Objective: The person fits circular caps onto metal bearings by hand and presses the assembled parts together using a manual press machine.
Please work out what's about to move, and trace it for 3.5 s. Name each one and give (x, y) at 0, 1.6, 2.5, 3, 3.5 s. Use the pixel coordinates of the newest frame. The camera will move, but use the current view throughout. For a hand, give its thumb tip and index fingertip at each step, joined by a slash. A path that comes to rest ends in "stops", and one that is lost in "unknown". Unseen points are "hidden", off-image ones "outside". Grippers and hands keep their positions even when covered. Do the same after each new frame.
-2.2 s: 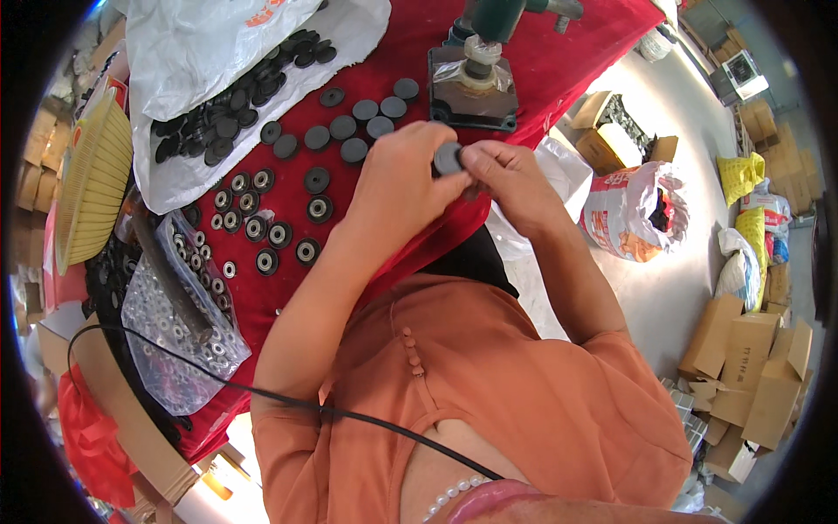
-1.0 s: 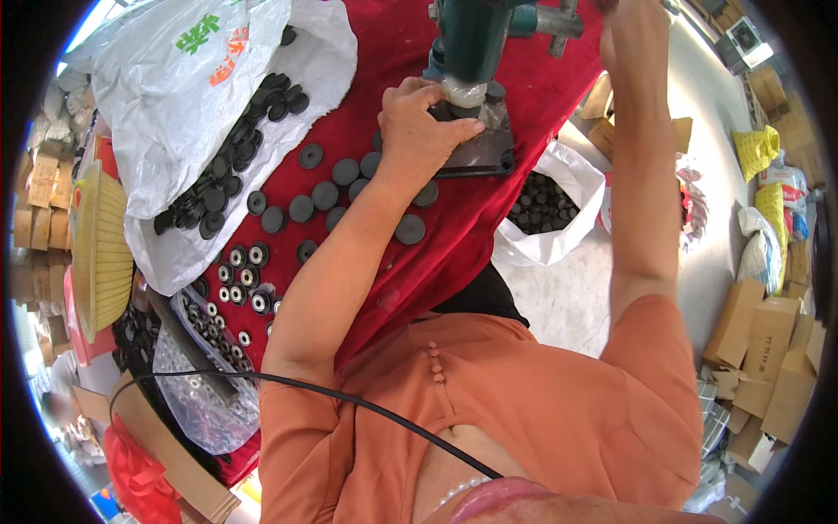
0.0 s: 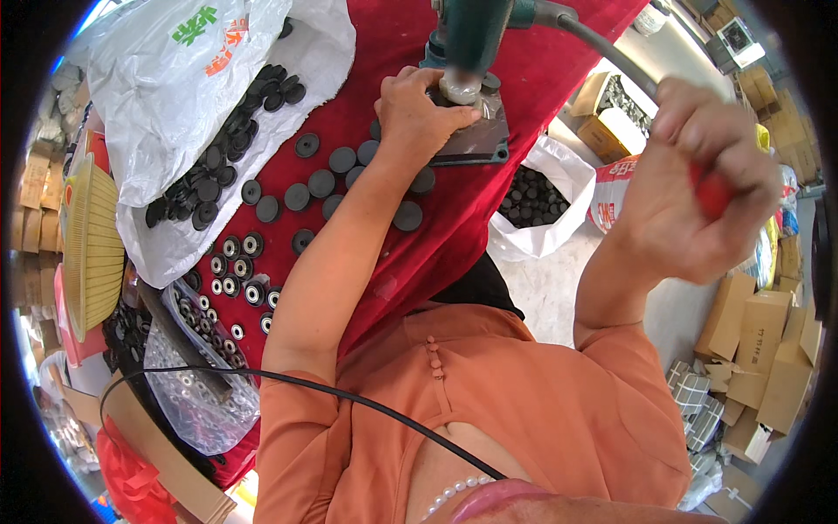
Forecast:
press lever with red knob: (642, 79) hidden (610, 111) (593, 71) (574, 36)
dark round capped bearing: (379, 127) (379, 127) (379, 127) (375, 130) (436, 102)
left hand: (475, 115)/(454, 81) (453, 104)/(429, 62) (368, 170)/(359, 129) (386, 147)/(362, 121) (445, 116)/(420, 93)
right hand: (763, 202)/(712, 172) (756, 49)/(719, 30) (687, 246)/(661, 194) unknown

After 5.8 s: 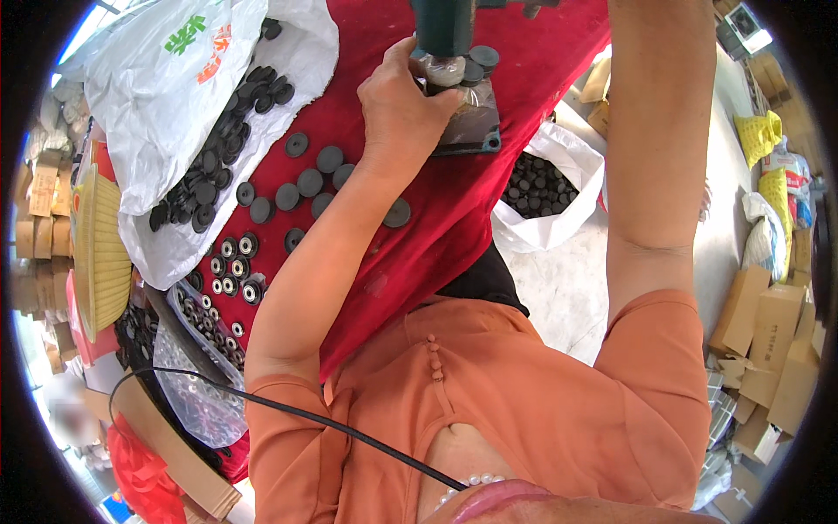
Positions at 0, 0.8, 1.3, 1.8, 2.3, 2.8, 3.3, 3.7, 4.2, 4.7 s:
press lever with red knob: (534, 7) (577, 94) hidden hidden hidden hidden (594, 17) (596, 29) outside outside
dark round capped bearing: hidden hidden (336, 152) (361, 122) (400, 99) (428, 82) (429, 87) hidden hidden hidden
left hand: (455, 93)/(420, 42) (365, 143)/(341, 85) (351, 150)/(325, 133) (376, 123)/(347, 106) (416, 111)/(387, 91) (456, 92)/(424, 73) (455, 96)/(421, 59) (420, 119)/(392, 77) (461, 185)/(447, 137) (510, 176)/(503, 111)

